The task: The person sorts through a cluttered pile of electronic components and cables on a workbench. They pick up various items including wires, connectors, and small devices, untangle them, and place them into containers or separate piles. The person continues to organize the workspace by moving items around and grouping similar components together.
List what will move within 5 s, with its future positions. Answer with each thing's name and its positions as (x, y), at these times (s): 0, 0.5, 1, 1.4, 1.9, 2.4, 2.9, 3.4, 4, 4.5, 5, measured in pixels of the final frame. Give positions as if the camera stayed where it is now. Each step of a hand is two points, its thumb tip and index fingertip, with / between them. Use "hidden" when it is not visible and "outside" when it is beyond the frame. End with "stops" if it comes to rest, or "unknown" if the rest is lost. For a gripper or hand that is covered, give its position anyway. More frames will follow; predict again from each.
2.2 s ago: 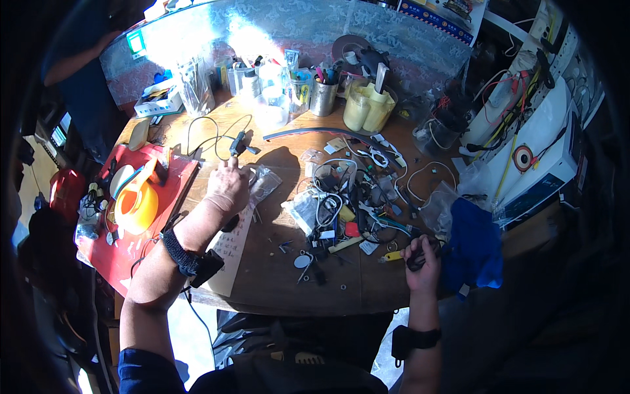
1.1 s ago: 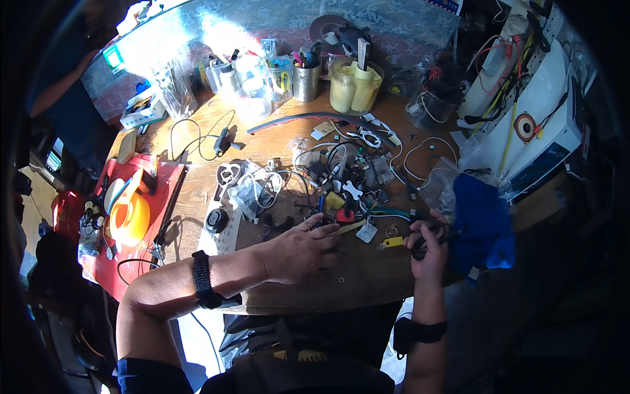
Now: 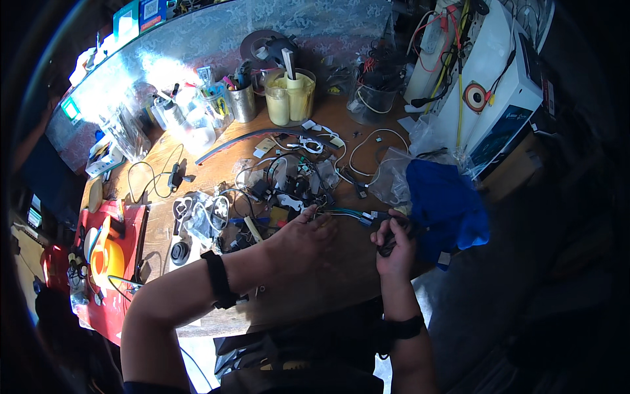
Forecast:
black cable bundle: (388, 239) (394, 236) (386, 234) (389, 240) (315, 258) (272, 262) (183, 241) (172, 237) (171, 239) (179, 237) (192, 237)
short folded black USB cable: (352, 183) (352, 183) (359, 184) (349, 155) (298, 250) hidden hidden hidden hidden hidden hidden
thick black cable with grey plug: (283, 167) (283, 167) (283, 167) (283, 167) (283, 167) (283, 167) (283, 167) (276, 194) (294, 121) (289, 97) (288, 91)
multicolored wire harness: (352, 215) (352, 215) (352, 215) (352, 215) (352, 215) (352, 215) (333, 205) (292, 189) (299, 201) stops
left hand: (327, 261)/(340, 239) (351, 236)/(365, 214) (352, 192)/(360, 180) (341, 168)/(339, 160) (315, 279)/(311, 255) (282, 288)/(277, 260) (188, 236)/(191, 235) (180, 234)/(184, 233) (178, 231)/(183, 241) (187, 229)/(192, 237) (201, 234)/(203, 235)
right hand: (395, 219)/(392, 212) (398, 220)/(400, 214) (403, 216)/(391, 214) (392, 216)/(388, 219) (324, 244)/(303, 227) (276, 268)/(263, 238) (341, 215)/(344, 209) (292, 192)/(293, 176) (320, 98)/(314, 100) (300, 59)/(298, 54) (304, 40)/(309, 44)

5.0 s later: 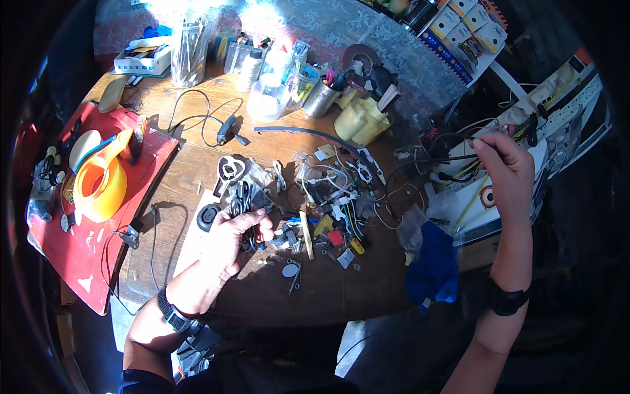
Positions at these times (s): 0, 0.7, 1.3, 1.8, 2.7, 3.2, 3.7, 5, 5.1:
black cable bundle: (245, 209) (254, 216) (252, 213) (241, 204) (243, 211) (247, 221) (220, 218) (241, 215) (243, 215)
thick black cable with grey plug: (435, 153) (421, 125) (285, 198) (259, 195) (264, 195) (276, 211) (249, 253) hidden hidden
left hand: (260, 211)/(260, 212) (270, 219)/(281, 217) (274, 222)/(277, 220) (258, 209)/(269, 200) (273, 233)/(261, 214) (267, 236)/(264, 224) (237, 227)/(244, 209) (248, 221)/(254, 214) (255, 226)/(257, 211)
right hand: (479, 143)/(474, 143) (516, 147)/(500, 139) (339, 207)/(327, 208) (305, 206)/(286, 199) (249, 235)/(273, 199) (303, 203)/(308, 165) (257, 230)/(261, 185) (254, 256)/(277, 216) (247, 256)/(274, 213)

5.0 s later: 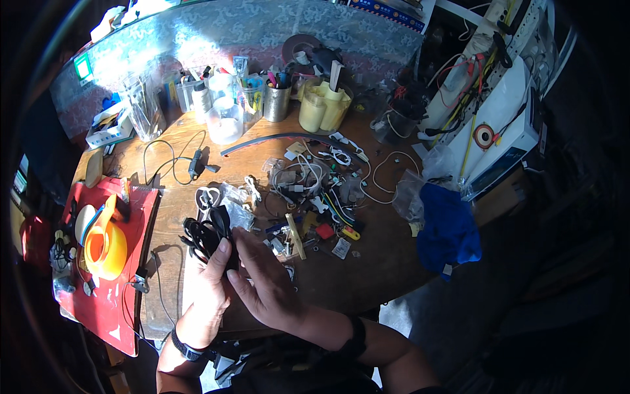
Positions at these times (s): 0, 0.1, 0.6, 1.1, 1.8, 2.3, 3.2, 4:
black cable bundle: (211, 238) (214, 238) (202, 238) (202, 233) (226, 236) (212, 235) (227, 238) (221, 235)
coiled white USB cable: (340, 156) (340, 156) (340, 156) (345, 159) (281, 203) (220, 227) hidden hidden
short white cable with clear wrapper: (307, 176) (307, 176) (307, 176) (307, 176) (307, 176) (306, 169) (287, 205) (241, 231)
left hand: (220, 242)/(228, 234) (228, 245)/(229, 230) (217, 236)/(219, 233) (218, 232)/(220, 231) (238, 236)/(246, 237) (232, 242)/(237, 232) (248, 244)/(252, 228) (245, 246)/(241, 230)
right hand: (230, 272)/(239, 230) (226, 274)/(239, 228) (326, 168)/(323, 162) (349, 169)/(350, 164) (289, 233)/(293, 229) (321, 181)/(314, 175) (297, 182)/(286, 182) (259, 241)/(244, 211)

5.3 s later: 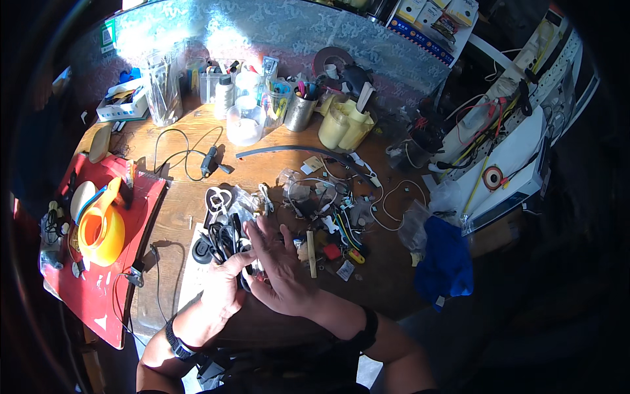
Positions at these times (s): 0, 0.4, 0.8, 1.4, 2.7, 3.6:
black cable bundle: (227, 243) (214, 236) (219, 238) (228, 242) (233, 246) (200, 238)
short white cable with clear wrapper: (248, 258) (233, 248) (240, 241) hidden hidden hidden
short white cable: (311, 184) (314, 183) (319, 170) (276, 220) (256, 274) (223, 257)
left hand: (250, 255)/(252, 244) (240, 240)/(242, 243) (244, 242)/(246, 242) (256, 255)/(254, 234) (257, 265)/(254, 243) (216, 240)/(221, 239)
right hand: (253, 272)/(255, 225) (329, 188)/(329, 179) (341, 168)/(341, 167) (314, 201)/(303, 205) (261, 251)/(251, 230) (249, 294)/(235, 265)

